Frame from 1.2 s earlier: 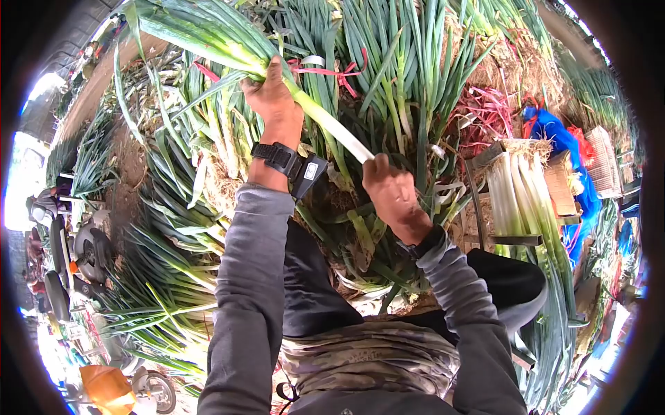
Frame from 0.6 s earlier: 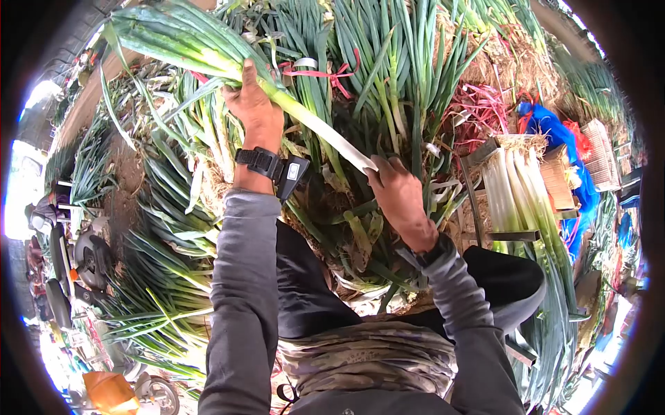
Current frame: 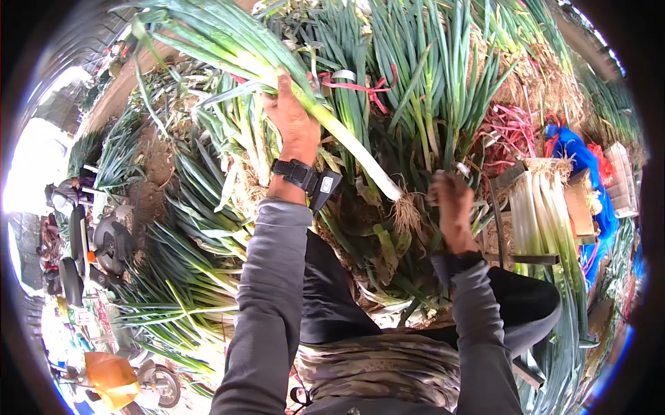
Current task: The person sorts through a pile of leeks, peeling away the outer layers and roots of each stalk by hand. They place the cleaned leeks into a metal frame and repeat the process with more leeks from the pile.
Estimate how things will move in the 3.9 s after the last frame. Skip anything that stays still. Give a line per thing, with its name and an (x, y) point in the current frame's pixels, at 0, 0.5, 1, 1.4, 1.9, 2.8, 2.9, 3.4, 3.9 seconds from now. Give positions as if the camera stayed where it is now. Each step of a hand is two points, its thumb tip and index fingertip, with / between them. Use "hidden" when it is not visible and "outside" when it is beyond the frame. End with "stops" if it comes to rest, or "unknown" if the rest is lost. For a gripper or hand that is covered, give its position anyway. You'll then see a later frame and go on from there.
large leek with white stalk: (303, 99) (321, 89) (378, 102) (314, 90) (371, 101) (344, 106) (358, 112) (351, 102) (314, 116)
long green outer leek leaf: hidden hidden (448, 57) (433, 140) (434, 158) (433, 199) stops
left hand: (285, 69)/(281, 73) (320, 70)/(314, 65) (374, 79)/(375, 76) (296, 70)/(316, 65) (376, 83)/(369, 71) (354, 85)/(343, 75) (368, 92)/(357, 80) (355, 75)/(349, 66) (308, 109)/(301, 85)
right hand: (435, 181)/(436, 174) (395, 219)/(406, 198) (416, 113)/(408, 118) (469, 182)/(472, 182) (380, 137)/(388, 118) (388, 269)/(390, 261) (383, 275)/(384, 268) (379, 292)/(381, 287) (401, 215)/(409, 201)

